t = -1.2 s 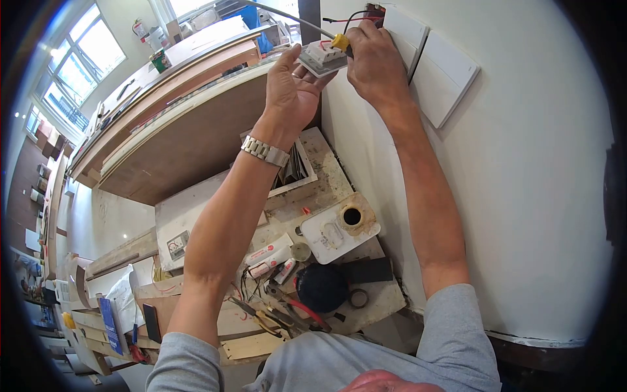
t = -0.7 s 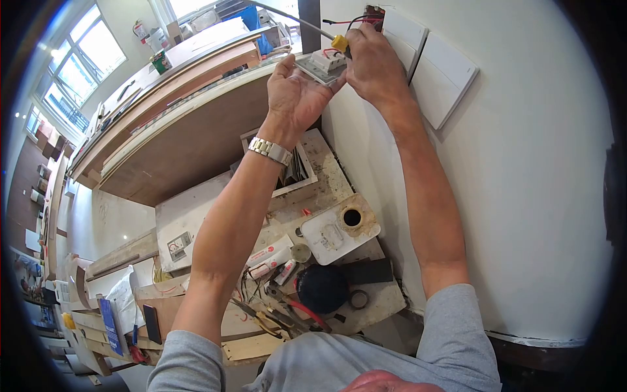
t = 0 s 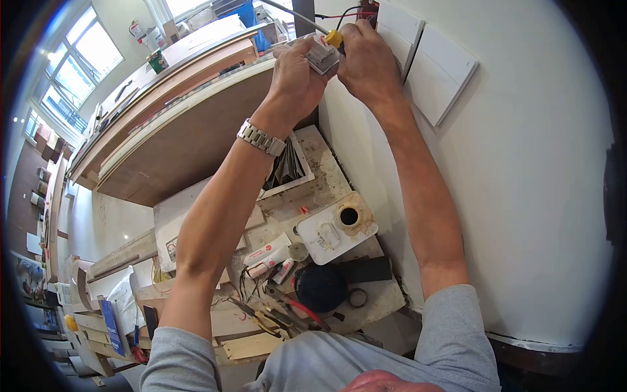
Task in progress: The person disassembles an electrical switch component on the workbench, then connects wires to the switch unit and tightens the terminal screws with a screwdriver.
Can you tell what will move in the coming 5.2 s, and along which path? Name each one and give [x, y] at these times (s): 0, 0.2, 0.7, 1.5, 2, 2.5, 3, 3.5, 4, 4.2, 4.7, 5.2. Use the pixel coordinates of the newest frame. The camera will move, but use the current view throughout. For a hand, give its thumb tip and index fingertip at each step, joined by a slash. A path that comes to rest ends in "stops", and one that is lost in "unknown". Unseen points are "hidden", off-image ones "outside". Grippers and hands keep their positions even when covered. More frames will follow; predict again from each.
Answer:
white and grey electrical switch unit: [322, 55] [319, 58] [329, 60] [334, 63] stops
long screwdriver with yellow and black handle: [332, 37] [332, 35] [387, 164] [399, 175] [397, 170] [407, 165] [430, 152] [416, 156] stops
left hand: [305, 36]/[323, 36] [307, 38]/[323, 39] [325, 38]/[325, 41] [322, 41]/[319, 37] [323, 44]/[326, 44] [322, 43]/[322, 43] [323, 44]/[324, 45] [320, 43]/[326, 45] [323, 46]/[326, 43] [321, 44]/[325, 41] [320, 45]/[325, 41] [332, 72]/[338, 46]
right hand: [345, 53]/[346, 39] [337, 51]/[342, 36] [361, 169]/[387, 163] [402, 194]/[409, 179] [399, 187]/[407, 173] [414, 199]/[425, 175] [444, 187]/[445, 175] [441, 182]/[437, 173] [421, 193]/[437, 171] [431, 195]/[449, 174] [428, 194]/[433, 177] [433, 192]/[436, 176]

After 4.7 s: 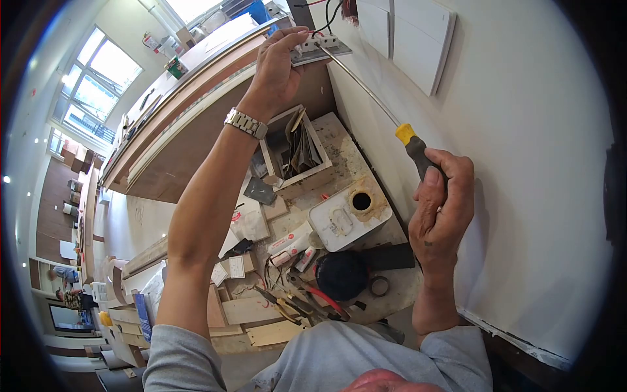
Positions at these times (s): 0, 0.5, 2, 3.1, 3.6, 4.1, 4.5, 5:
long screwdriver with yellow and black handle: [404, 132] [405, 130] [402, 121] [398, 125] [389, 139] [388, 140] [390, 145] [394, 143]
left hand: [303, 33]/[310, 28] [315, 56]/[320, 30] [302, 42]/[318, 27] [296, 39]/[317, 29] [299, 40]/[320, 33] stops
right hand: [427, 173]/[429, 153] [432, 170]/[434, 151] [424, 161]/[439, 134] [412, 155]/[419, 138] [404, 158]/[393, 155] [396, 157]/[395, 152] [393, 157]/[400, 153] [410, 148]/[402, 152]

